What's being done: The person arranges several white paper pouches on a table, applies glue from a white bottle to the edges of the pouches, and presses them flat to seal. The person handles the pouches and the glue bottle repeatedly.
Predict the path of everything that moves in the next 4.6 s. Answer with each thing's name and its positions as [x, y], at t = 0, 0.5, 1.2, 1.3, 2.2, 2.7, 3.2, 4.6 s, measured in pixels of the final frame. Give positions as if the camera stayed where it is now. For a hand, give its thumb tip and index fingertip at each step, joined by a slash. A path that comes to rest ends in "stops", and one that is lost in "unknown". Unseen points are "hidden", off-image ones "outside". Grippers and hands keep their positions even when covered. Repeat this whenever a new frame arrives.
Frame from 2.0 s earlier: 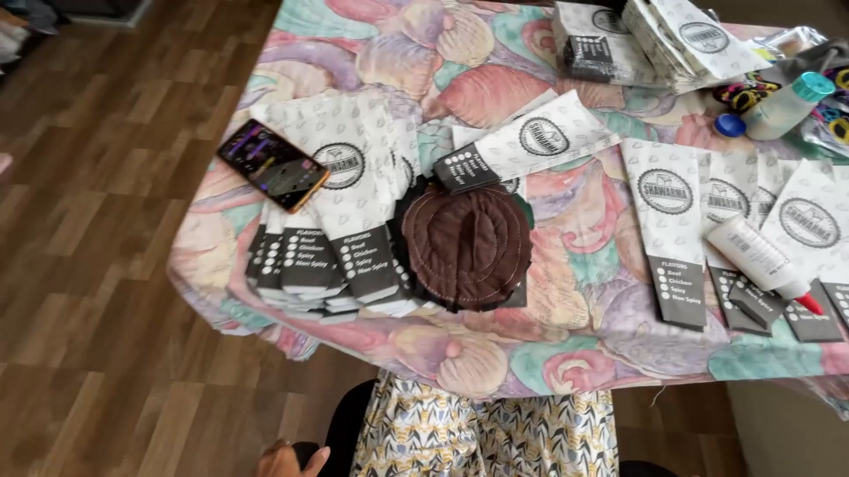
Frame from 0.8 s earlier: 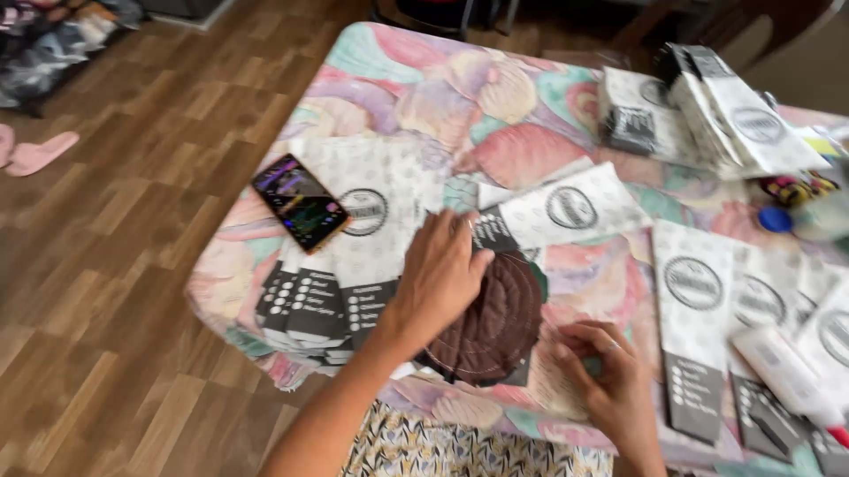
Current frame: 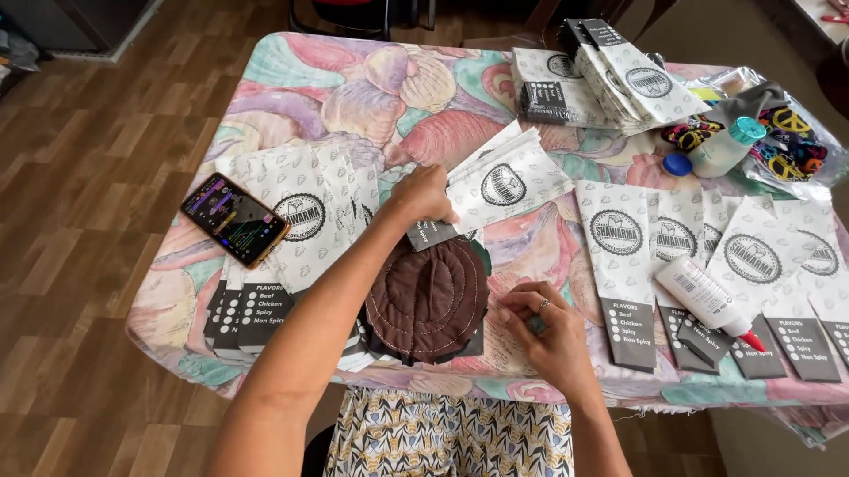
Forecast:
small bunch of white paper pouches: [488, 191] [453, 70] [444, 110] stops
round brown cloth pot holder: [427, 297] [427, 297] [418, 293] [428, 294] outside stops
white glue bottle with red tip: [704, 298] [704, 298] [704, 298] [704, 298] [704, 298] [706, 293] [749, 280] hidden
white and black shawarma paper pouch: [620, 265] [620, 265] [620, 265] [620, 265] [620, 265] [633, 270] [586, 250] [588, 237]
left hand: [458, 223]/[442, 181] [425, 99]/[421, 73] [456, 163]/[454, 130] [473, 182]/[473, 147] [644, 336]/[608, 301] [634, 334]/[599, 284] [581, 308]/[552, 269] [533, 304]/[515, 287]
right hand: [502, 316]/[500, 306] [500, 318]/[499, 311] [425, 289]/[442, 288] [446, 282]/[457, 286] [749, 363]/[772, 359] [685, 321]/[721, 289] [719, 303]/[758, 280] [602, 359]/[617, 353]

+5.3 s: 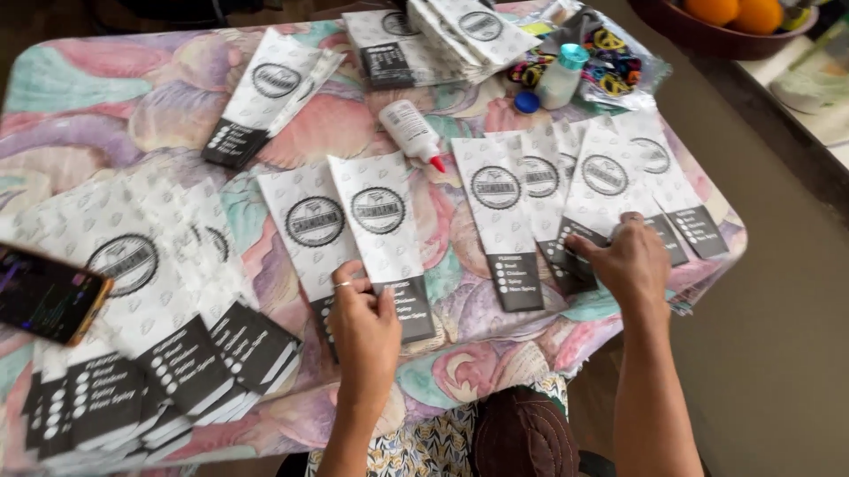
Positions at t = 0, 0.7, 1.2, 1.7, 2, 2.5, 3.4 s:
white and black shawarma paper pouch: [598, 195] [496, 211] [429, 237] stops
left hand: [389, 290]/[368, 267] [390, 328]/[365, 303] [381, 350]/[364, 341] [176, 426]/[98, 414] [150, 432]/[87, 441] outside [8, 448]/outside
right hand: [569, 237]/[619, 247] [517, 276]/[522, 240] [462, 289]/[465, 264] [437, 352]/[421, 309] [521, 339]/[519, 286] [681, 255]/[663, 260] [688, 258]/[667, 251]

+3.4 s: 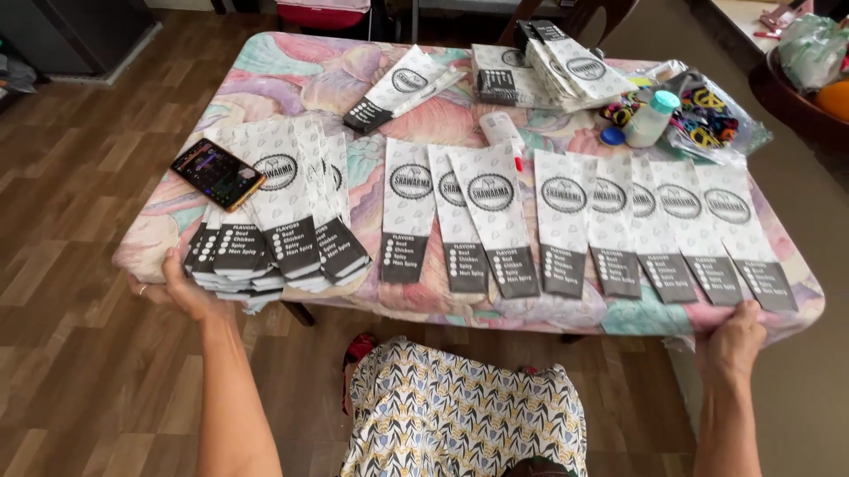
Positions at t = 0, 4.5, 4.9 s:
left hand: [172, 253]/[137, 266] [274, 211]/[265, 201] [451, 301]/[446, 279]
right hand: [745, 305]/[725, 298] [669, 315]/[655, 271] [504, 290]/[506, 265]

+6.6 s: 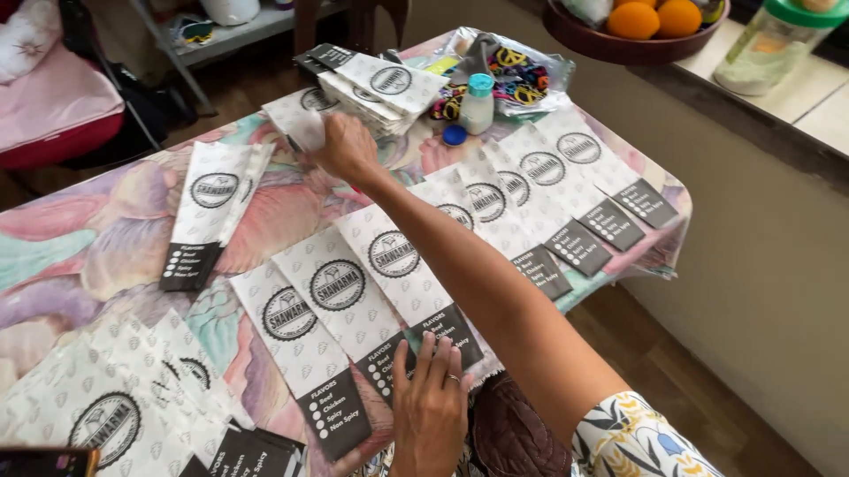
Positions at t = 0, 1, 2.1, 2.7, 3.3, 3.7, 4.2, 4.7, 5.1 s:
white glue bottle with red tip: [308, 131] outside [770, 186] [751, 197] [775, 192] [786, 220] [765, 196] [746, 201] [748, 200]
left hand: [472, 371]/[456, 351] [552, 320]/[543, 311] [659, 239]/[663, 216] [660, 239]/[663, 217] [663, 240]/[665, 215] [746, 243]/[733, 217] [664, 245]/[658, 214] stops
right hand: [301, 159]/[331, 146] outside [747, 195]/[774, 185] [724, 206]/[752, 194] [769, 196]/[787, 194] [782, 225]/[766, 224] [745, 203]/[773, 199] [719, 207]/[747, 200] [724, 208]/[755, 199]

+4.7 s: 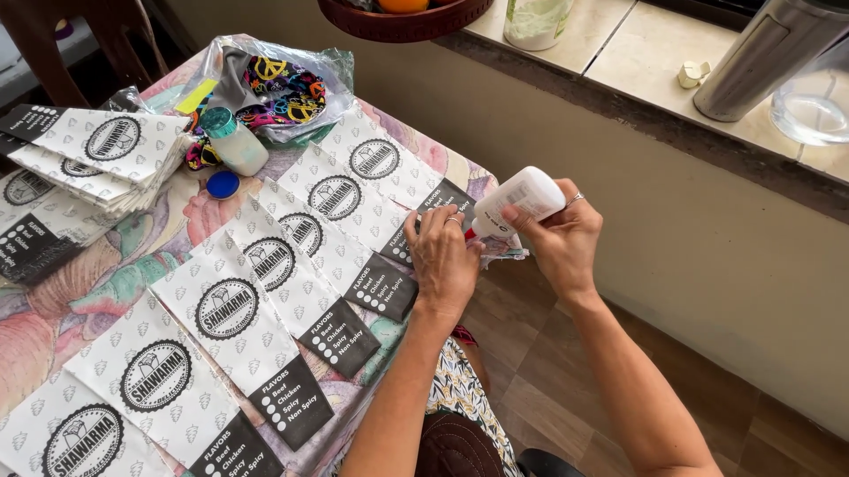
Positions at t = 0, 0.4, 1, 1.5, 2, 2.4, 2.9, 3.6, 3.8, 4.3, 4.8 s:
white glue bottle with red tip: [517, 204] [519, 203] [525, 177] [547, 175] [503, 270] [456, 415] outside outside outside outside outside
left hand: [478, 248]/[460, 221] [478, 247]/[461, 221] [470, 241]/[456, 222] [467, 239]/[460, 232] [490, 314]/[469, 290] [466, 422]/[443, 390] outside/[413, 438] outside/[396, 450] outside/[390, 454] outside/[361, 468] outside/[381, 474]
right hand: [501, 210]/[528, 194] [506, 211]/[533, 192] [516, 181]/[542, 172] [545, 173]/[571, 177] [541, 249]/[511, 256] [470, 395]/[449, 370] outside outside outside outside [446, 471]/[465, 475]

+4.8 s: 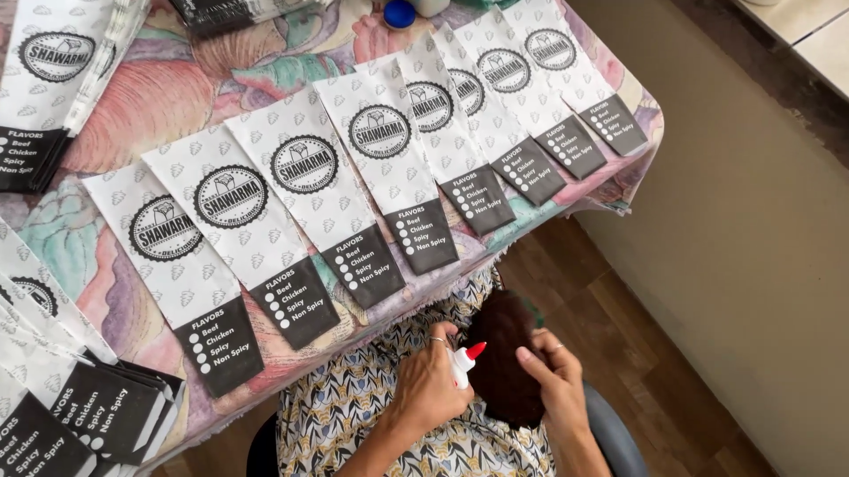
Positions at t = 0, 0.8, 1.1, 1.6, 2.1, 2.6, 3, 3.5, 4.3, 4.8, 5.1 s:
round brown cloth pot holder: [508, 358] [520, 353] [506, 370] [509, 359] [493, 377] [515, 395] [544, 377] [501, 394] [491, 392] [425, 362] [425, 362]
white glue bottle with red tip: [460, 366] [486, 384] [486, 384] [485, 374] [479, 390] [474, 404] [475, 408] [486, 378] [478, 379] [474, 379] [488, 377]
left hand: [460, 395]/[454, 335] [495, 391]/[486, 344] [510, 399]/[488, 343] [501, 403]/[501, 337] [518, 386]/[512, 367] [480, 431]/[498, 410] [482, 452]/[541, 336] [512, 388]/[476, 299] [486, 391]/[466, 295] [482, 403]/[487, 301] [487, 392]/[487, 300]
right hand: [518, 352]/[534, 361] [573, 337]/[543, 340] [522, 383]/[503, 354] [544, 343]/[529, 363] [513, 374]/[509, 350] [522, 385]/[511, 386] [573, 343]/[561, 354] [522, 354]/[517, 365] [509, 331]/[522, 362] [525, 347]/[513, 341] [512, 362]/[511, 365]

